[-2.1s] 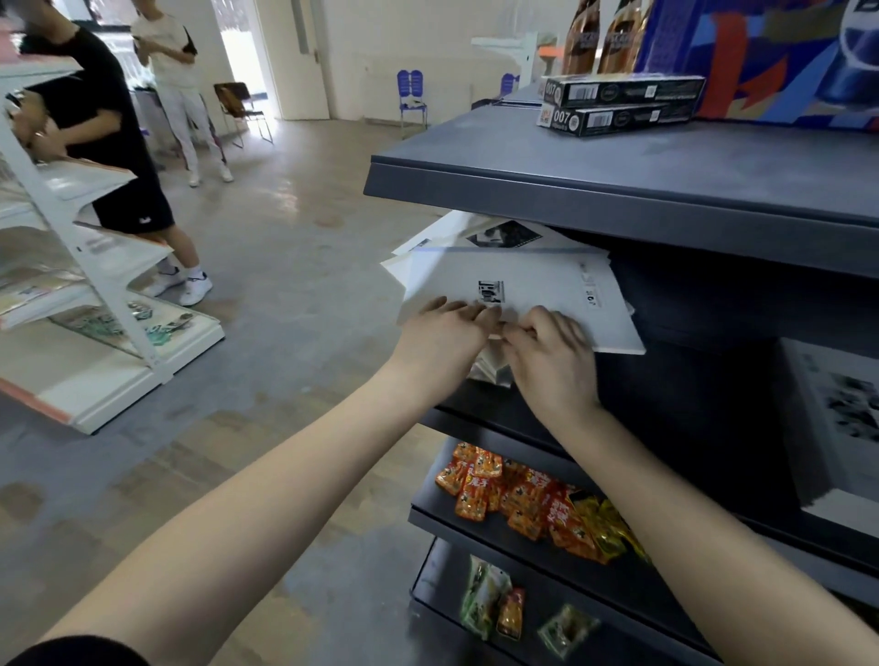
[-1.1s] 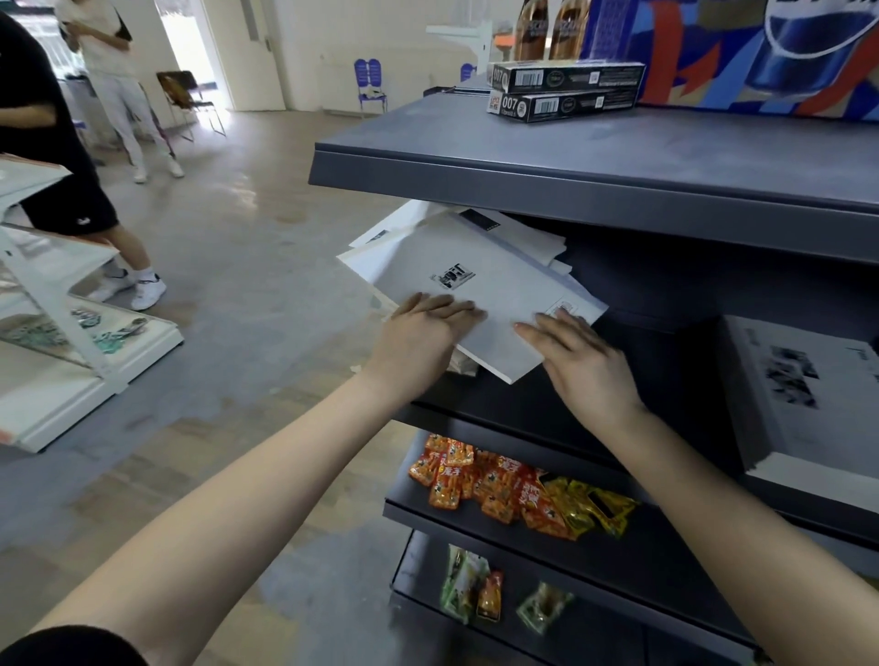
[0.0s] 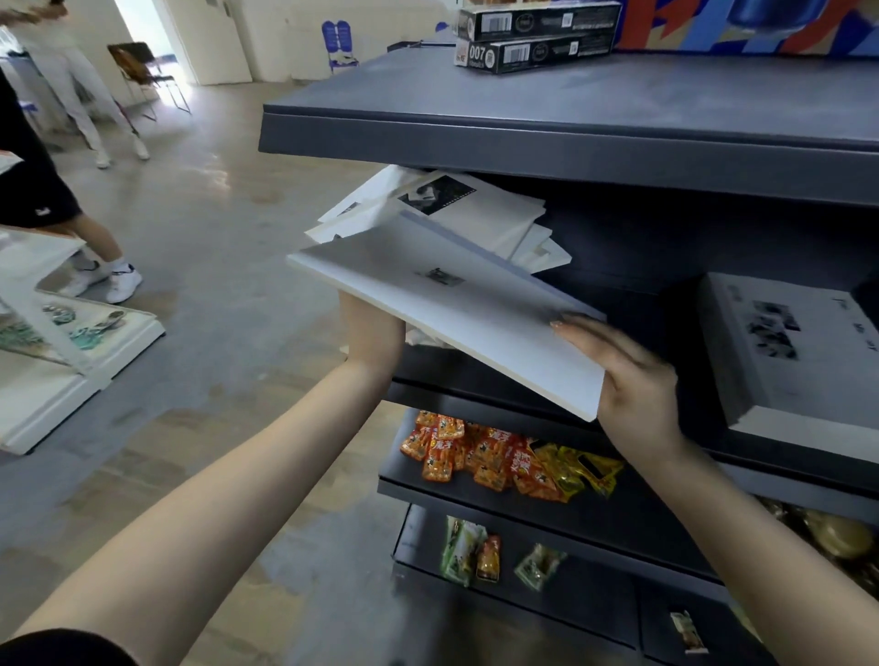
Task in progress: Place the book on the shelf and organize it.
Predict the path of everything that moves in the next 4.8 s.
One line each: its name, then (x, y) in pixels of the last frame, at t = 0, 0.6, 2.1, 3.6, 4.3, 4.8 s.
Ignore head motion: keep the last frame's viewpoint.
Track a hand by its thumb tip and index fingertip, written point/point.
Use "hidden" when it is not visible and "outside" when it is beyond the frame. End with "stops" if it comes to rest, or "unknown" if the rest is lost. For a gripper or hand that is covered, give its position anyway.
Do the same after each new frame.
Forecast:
white notebook with blue spine: (460, 305) (678, 371) (615, 391) (820, 346) (822, 346) (828, 330)
left hand: (396, 269)/(403, 264) (656, 323)/(606, 279) (579, 478)/(625, 442) (839, 428)/(815, 377) (844, 425)/(823, 377) (771, 358)/(779, 329)
right hand: (602, 353)/(571, 316) (815, 450)/(806, 418) (616, 489)/(629, 440) (871, 428)/outside (874, 434)/outside (800, 346)/(790, 316)

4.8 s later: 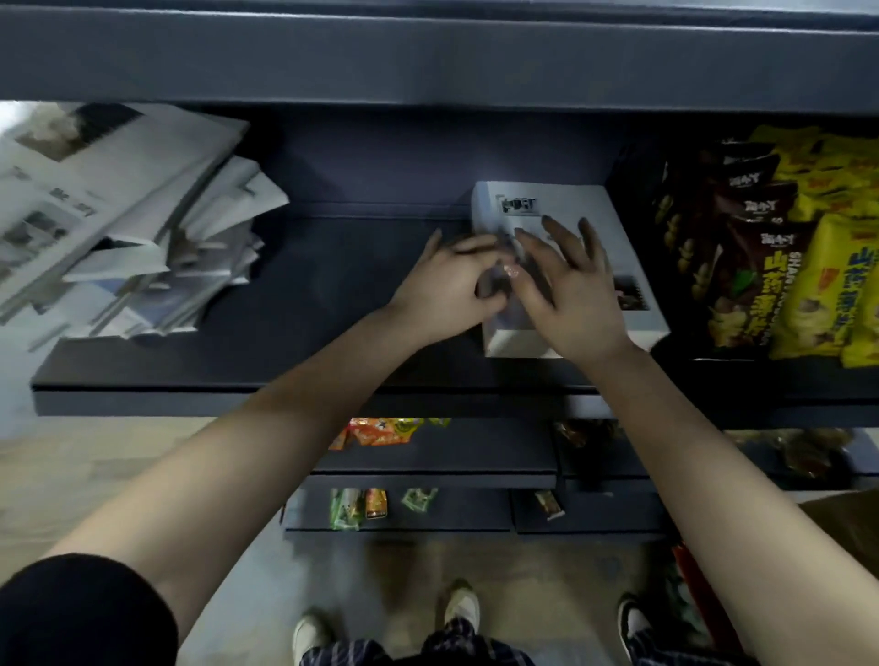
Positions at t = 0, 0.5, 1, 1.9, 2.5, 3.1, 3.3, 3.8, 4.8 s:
white notebook with two photos: (69, 185) (69, 185) (165, 203) (164, 196) (286, 228) (561, 292) (572, 282) (548, 257) (525, 243)
left hand: (495, 283)/(504, 249) (127, 211)/(146, 165) (88, 263)/(76, 174) (64, 306)/(79, 261) (266, 360)/(244, 290) (575, 401)/(567, 334) (603, 387)/(586, 316) (590, 331)/(568, 280) (574, 329)/(542, 266)
right hand: (503, 269)/(511, 233) (165, 241)/(194, 187) (76, 297)/(69, 227) (113, 300)/(94, 257) (312, 341)/(304, 312) (611, 398)/(611, 364) (612, 383)/(623, 333) (605, 336)/(608, 278) (593, 329)/(593, 271)

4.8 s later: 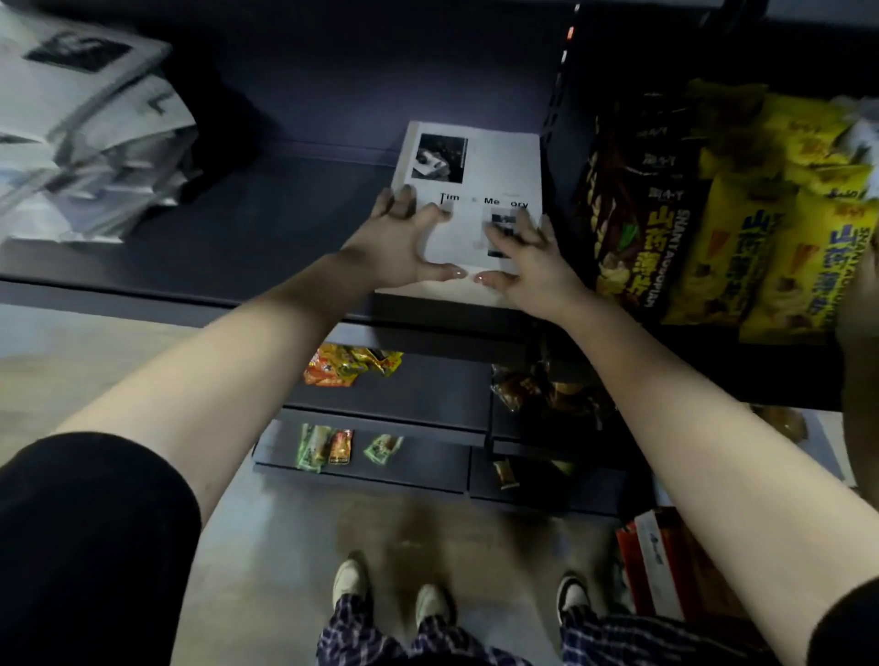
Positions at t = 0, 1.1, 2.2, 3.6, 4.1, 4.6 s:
white notebook with two photos: (470, 199) (470, 206) (519, 202) stops
white notebook with two photos: (62, 76) (62, 76) (62, 76) (45, 82) outside outside
left hand: (458, 271)/(443, 210) (463, 276)/(445, 207) outside outside outside outside
right hand: (476, 273)/(490, 218) (448, 294)/(474, 202) (46, 155)/(33, 88) (29, 128)/outside outside outside

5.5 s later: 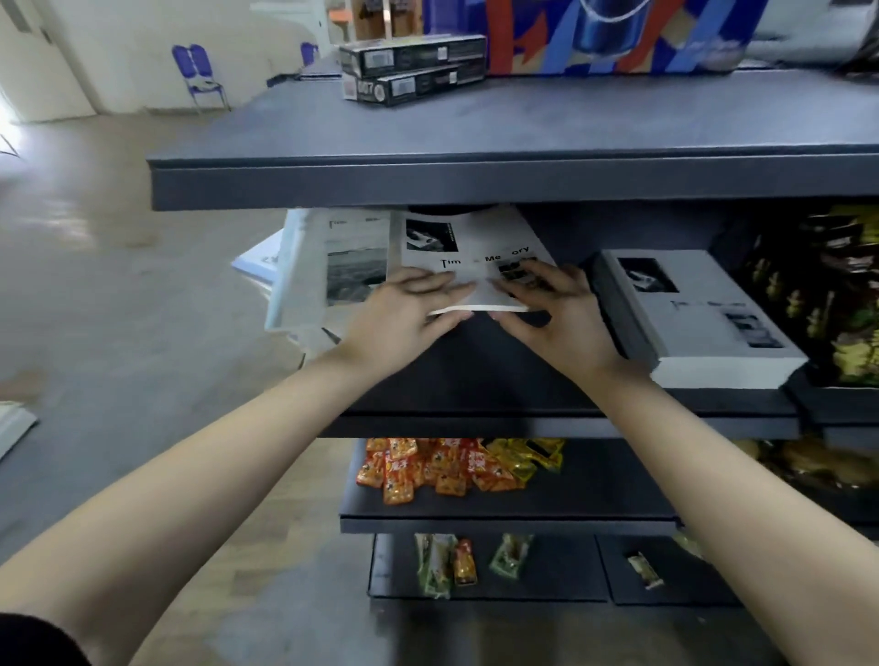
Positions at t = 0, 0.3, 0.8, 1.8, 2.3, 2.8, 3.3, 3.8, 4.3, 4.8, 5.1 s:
white notebook with two photos: (474, 258) (589, 267) (692, 309) (688, 294) (711, 296) stops
notebook with seascape photo: (343, 268) (343, 268) (343, 268) (343, 268) (343, 268) (343, 268) (361, 268) (380, 299) (484, 332) (642, 329) (692, 319)
left hand: (462, 314)/(468, 288) (604, 319)/(604, 303) (709, 371)/(704, 342) (715, 352)/(705, 320) (604, 312)/(607, 300) (401, 308)/(417, 285) (325, 330)/(342, 287) (329, 369)/(342, 345) (422, 410)/(446, 386) (604, 383)/(612, 364) (697, 372)/(692, 349)
right hand: (497, 311)/(503, 286) (643, 320)/(640, 298) (744, 381)/(739, 354) (751, 350)/(724, 327) (625, 317)/(623, 289) (433, 324)/(422, 275) (420, 314)/(409, 287) (370, 393)/(381, 342) (471, 425)/(492, 392) (651, 404)/(663, 374) (734, 393)/(725, 360)

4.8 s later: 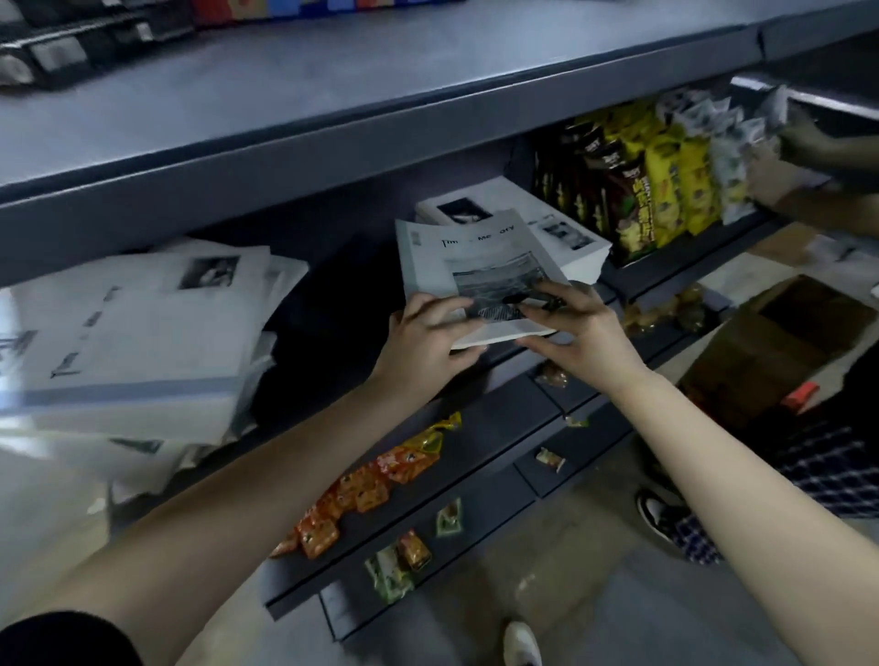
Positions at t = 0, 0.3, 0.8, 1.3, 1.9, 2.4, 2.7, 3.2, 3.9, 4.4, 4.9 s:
notebook with seascape photo: (483, 275) (514, 249) (492, 231) (490, 229) (524, 215) stops
white notebook with blue spine: (124, 336) (124, 336) (124, 336) (124, 336) (124, 336) (133, 314) (138, 316) (174, 335) (164, 344) (179, 327) (181, 325)
left hand: (478, 347)/(476, 323) (542, 298)/(529, 278) (547, 273)/(528, 259) (543, 272)/(529, 251) (329, 310)/(306, 270) (163, 419)/(113, 375) (151, 399)/(113, 367) (104, 384)/(129, 347) (207, 404)/(199, 347) (187, 446)/(155, 369) (184, 457)/(151, 387)
right hand: (522, 345)/(520, 313) (572, 302)/(555, 277) (576, 267)/(555, 235) (579, 264)/(545, 243) (364, 294)/(327, 277) (168, 397)/(135, 345) (177, 386)/(179, 369) (115, 492)/(79, 488) (271, 378)/(267, 342) (261, 405)/(254, 381) (224, 431)/(195, 361)

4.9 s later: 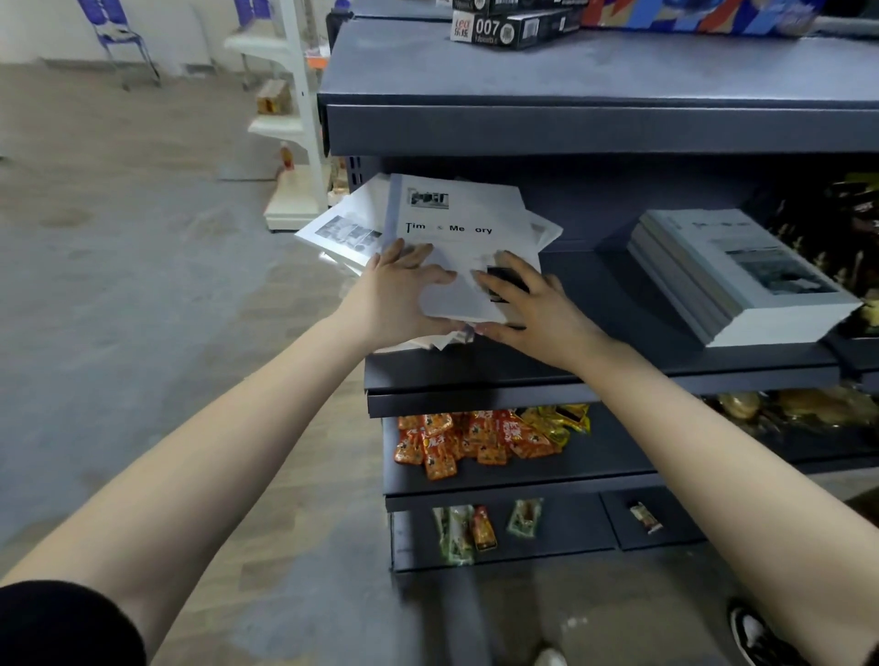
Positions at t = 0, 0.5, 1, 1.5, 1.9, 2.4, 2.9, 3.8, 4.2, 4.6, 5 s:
white notebook with blue spine: (460, 244) (468, 247) (532, 239) (690, 261) (688, 261) (693, 260) (693, 261) (695, 260) (695, 260) (695, 260) hidden
white notebook with two photos: (346, 231) (346, 231) (346, 231) (346, 231) (346, 231) (346, 231) (346, 231) (346, 231) (346, 231) (346, 231) (389, 256)
left hand: (458, 331)/(445, 276) (464, 326)/(455, 291) (581, 307)/(556, 277) (754, 318)/(737, 289) (782, 311)/(750, 295) (787, 306)/(769, 286) (781, 308)/(758, 286) (764, 318)/(749, 289) (670, 298)/(643, 273) (523, 298)/(503, 251) (444, 336)/(398, 266)
right hand: (482, 327)/(479, 270) (487, 321)/(500, 279) (601, 297)/(604, 266) (787, 309)/(781, 279) (799, 313)/(784, 287) (805, 314)/(798, 289) (806, 310)/(796, 291) (787, 300)/(764, 281) (673, 284)/(646, 260) (529, 277)/(506, 255) (458, 326)/(433, 278)

